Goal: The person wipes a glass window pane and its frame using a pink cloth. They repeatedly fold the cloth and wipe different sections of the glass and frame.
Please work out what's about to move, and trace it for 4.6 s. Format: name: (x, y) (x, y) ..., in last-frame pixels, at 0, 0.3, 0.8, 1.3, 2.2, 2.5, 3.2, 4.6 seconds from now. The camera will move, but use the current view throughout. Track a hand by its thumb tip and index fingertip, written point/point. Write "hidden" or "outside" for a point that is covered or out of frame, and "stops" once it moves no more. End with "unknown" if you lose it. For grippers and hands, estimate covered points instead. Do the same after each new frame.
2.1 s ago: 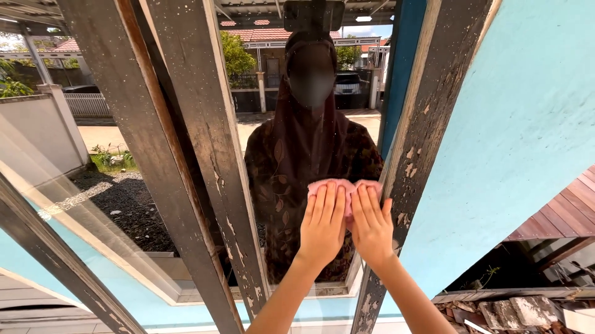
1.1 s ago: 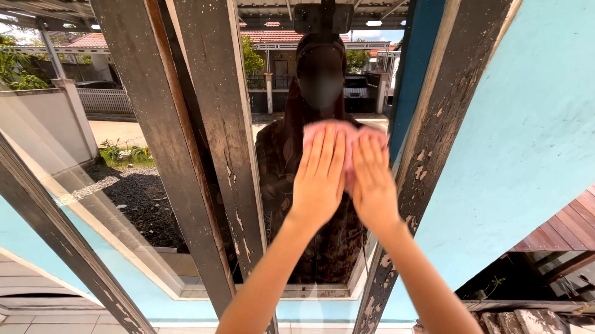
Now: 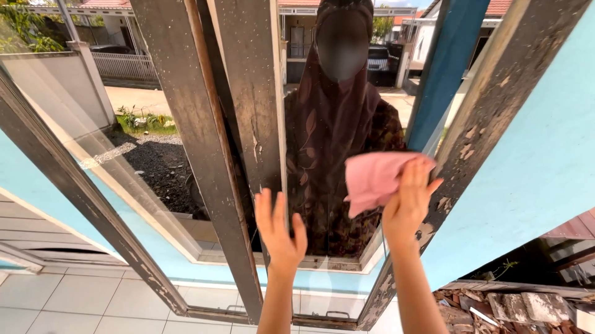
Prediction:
pink cloth: (383, 180) (358, 161) (341, 209) (360, 162) (299, 223) (323, 153) (364, 153) (372, 122)
left hand: (296, 214)/(282, 193) (279, 217)/(263, 198) (287, 220)/(274, 200) (277, 228)/(270, 210) (296, 233)/(315, 226) (348, 163)/(348, 152) (391, 171)/(400, 148) (404, 127)/(405, 117)
right hand: (407, 185)/(410, 162) (358, 164)/(374, 136) (336, 215)/(335, 196) (350, 175)/(357, 148) (398, 238)/(409, 218) (430, 229)/(454, 208) (417, 232)/(451, 208) (417, 235)/(447, 205)

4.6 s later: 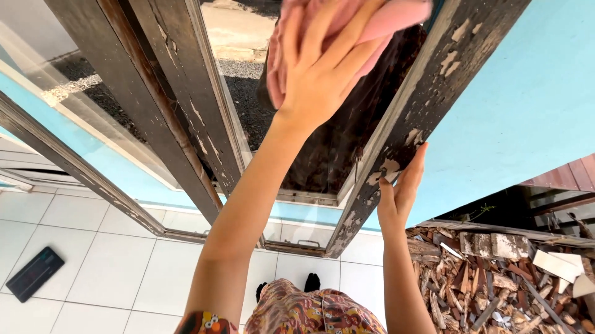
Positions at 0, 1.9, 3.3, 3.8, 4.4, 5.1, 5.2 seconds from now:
pink cloth: (335, 35) (268, 116) (317, 59) (334, 140) (333, 82) (298, 177) (280, 139)
left hand: (375, 44)/(378, 28) (279, 138)/(288, 129) (346, 75)/(358, 51) (352, 157)/(364, 143) (348, 101)/(352, 86) (304, 187)/(312, 178) (286, 150)/(294, 141)
right hand: (388, 180)/(424, 148) (429, 155)/(428, 140) (366, 145)/(410, 116) (360, 157)/(413, 120) (387, 149)/(411, 125) (400, 151)/(408, 125) (401, 152)/(410, 125)

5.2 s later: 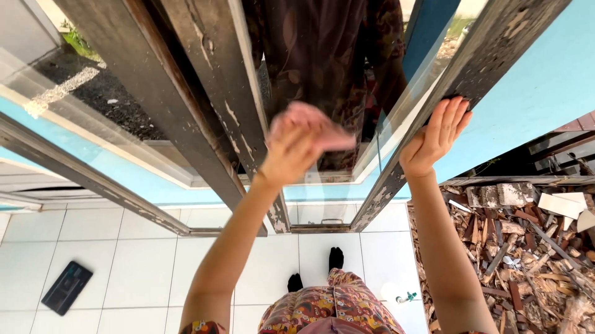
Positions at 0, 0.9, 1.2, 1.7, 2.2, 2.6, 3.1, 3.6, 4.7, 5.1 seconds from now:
pink cloth: (309, 131) (345, 161) (385, 107) (348, 186) (377, 130) (345, 186) (347, 138) (348, 186) (337, 106) (312, 170)
left hand: (316, 141)/(323, 131) (357, 169)/(363, 163) (398, 121)/(408, 102) (352, 185)/(372, 183) (389, 138)/(399, 124) (355, 194)/(366, 183) (360, 143)/(369, 133) (359, 189)/(369, 181) (251, 186)/(238, 168) (251, 196)/(239, 170)
right hand: (433, 130)/(444, 102) (438, 131)/(461, 103) (447, 127)/(468, 99) (451, 126)/(469, 99) (446, 116)/(460, 89) (430, 117)/(444, 86) (413, 163)/(427, 135) (398, 206)/(395, 188) (323, 118)/(319, 91) (301, 176)/(289, 166)

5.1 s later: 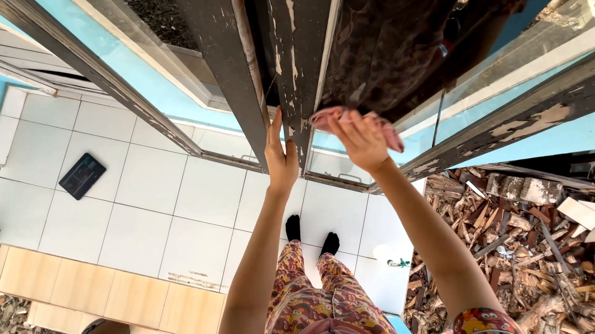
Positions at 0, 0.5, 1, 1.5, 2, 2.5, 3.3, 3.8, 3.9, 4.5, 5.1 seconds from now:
pink cloth: (358, 127) (355, 173) (405, 103) (363, 169) (457, 91) (368, 154) (394, 63) (335, 149) (342, 162) (461, 83) (359, 164)
left hand: (285, 143)/(278, 110) (287, 148)/(276, 118) (297, 159)/(285, 127) (300, 164)/(283, 128) (302, 159)/(282, 126) (305, 161)/(279, 128) (300, 152)/(284, 123) (298, 158)/(282, 126) (299, 160)/(281, 127) (305, 143)/(283, 125) (308, 153)/(282, 127)
right hand: (343, 131)/(333, 117) (357, 176)/(351, 172) (391, 114)/(383, 93) (348, 174)/(343, 170) (440, 111)/(438, 86) (367, 160)/(356, 153) (374, 84)/(373, 59) (330, 155)/(322, 148) (329, 171)/(323, 165) (427, 99)/(445, 69) (353, 173)/(344, 165)

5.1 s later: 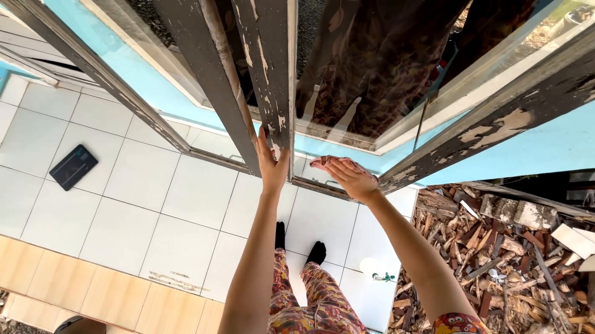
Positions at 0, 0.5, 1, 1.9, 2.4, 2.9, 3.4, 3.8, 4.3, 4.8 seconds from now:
pink cloth: (340, 167) (434, 47) (325, 126) (397, 101) (347, 155) (416, 109) (363, 146) (333, 180) (328, 117) (317, 184)
left hand: (286, 152)/(262, 124) (286, 153)/(263, 123) (284, 156)/(261, 124) (287, 159)/(265, 133) (289, 162)/(265, 134) (288, 160)/(265, 132) (287, 163)/(264, 134) (279, 167)/(263, 134) stops
right hand: (334, 175)/(325, 166) (404, 93)/(406, 35) (317, 134)/(303, 119) (384, 117)/(371, 94) (340, 161)/(329, 154) (401, 128)/(393, 108) (360, 152)/(346, 138) (327, 175)/(329, 176) (322, 129)/(304, 113) (312, 178)/(313, 179)

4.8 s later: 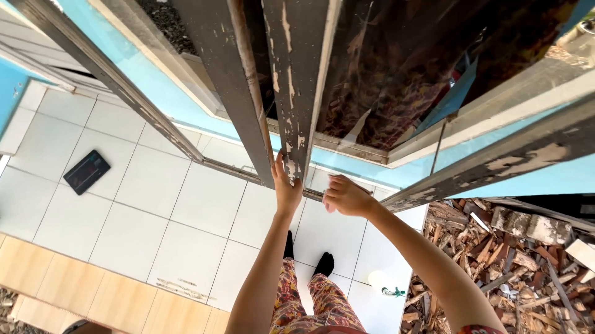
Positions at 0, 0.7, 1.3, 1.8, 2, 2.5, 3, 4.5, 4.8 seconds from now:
pink cloth: (333, 200) (350, 208) (390, 124) (406, 170) (390, 182) (343, 160) (380, 164) (347, 183) (299, 179)
left hand: (294, 184)/(281, 151) (362, 205)/(364, 204) (404, 149)/(418, 111) (428, 176)/(443, 165) (409, 187)/(426, 177) (357, 163)/(367, 149) (402, 172)/(416, 158) (371, 197)/(372, 195) (318, 188)/(322, 182)
right hand: (328, 195)/(329, 195) (397, 197)/(403, 184) (508, 158)/(566, 147) (492, 178)/(516, 165) (492, 178)/(515, 164) (473, 170)/(496, 159) (482, 176)/(512, 164) (502, 180)/(518, 153) (476, 209)/(480, 185)

